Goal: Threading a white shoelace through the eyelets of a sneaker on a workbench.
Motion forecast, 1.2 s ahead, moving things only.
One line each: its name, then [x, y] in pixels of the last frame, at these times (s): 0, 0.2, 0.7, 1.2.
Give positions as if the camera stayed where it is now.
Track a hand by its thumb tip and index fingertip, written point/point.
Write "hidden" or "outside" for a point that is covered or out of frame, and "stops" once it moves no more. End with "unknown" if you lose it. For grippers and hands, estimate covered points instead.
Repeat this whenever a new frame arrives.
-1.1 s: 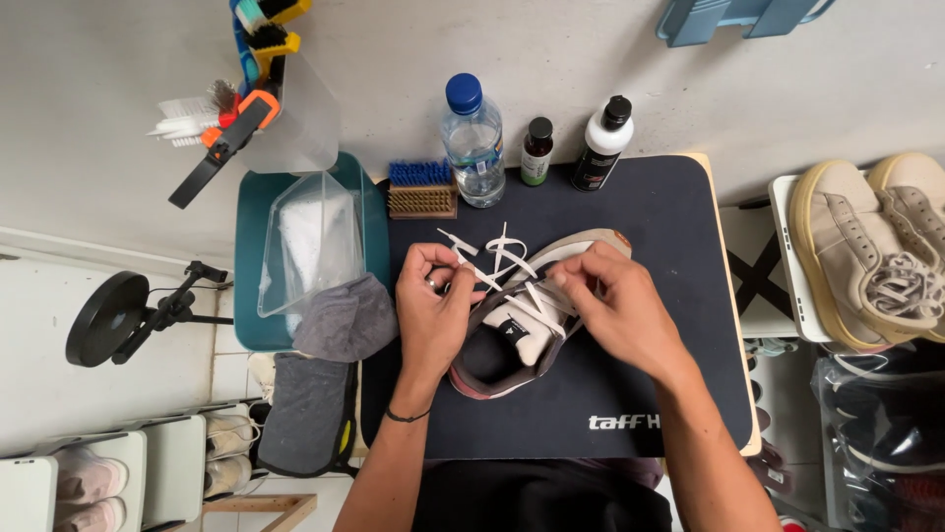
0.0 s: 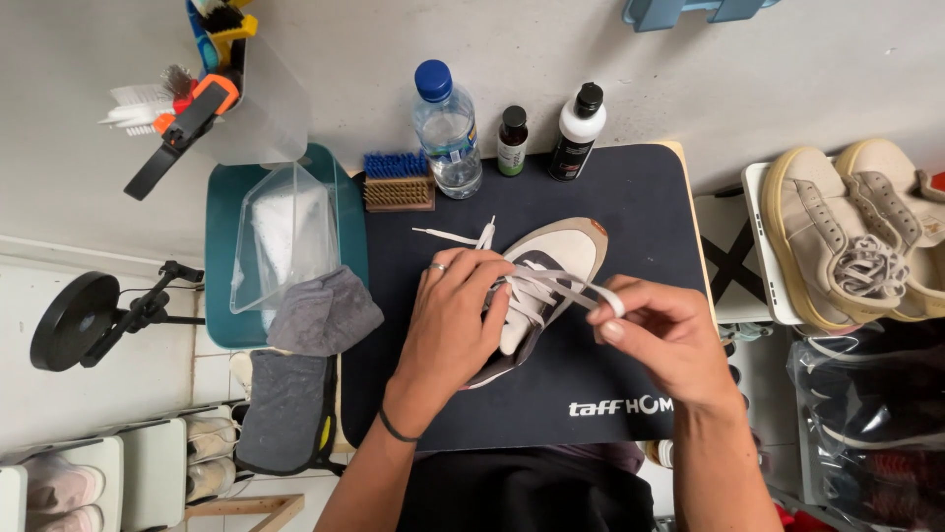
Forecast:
white shoelace: [561, 287] [573, 284] [587, 257] [558, 284]
left hand: [506, 289]/[515, 275] [506, 289]/[503, 259] [520, 259]/[524, 252] [523, 249]/[533, 240]
right hand: [601, 328]/[595, 322] [649, 334]/[639, 326] [678, 249]/[673, 252] [609, 309]/[627, 340]

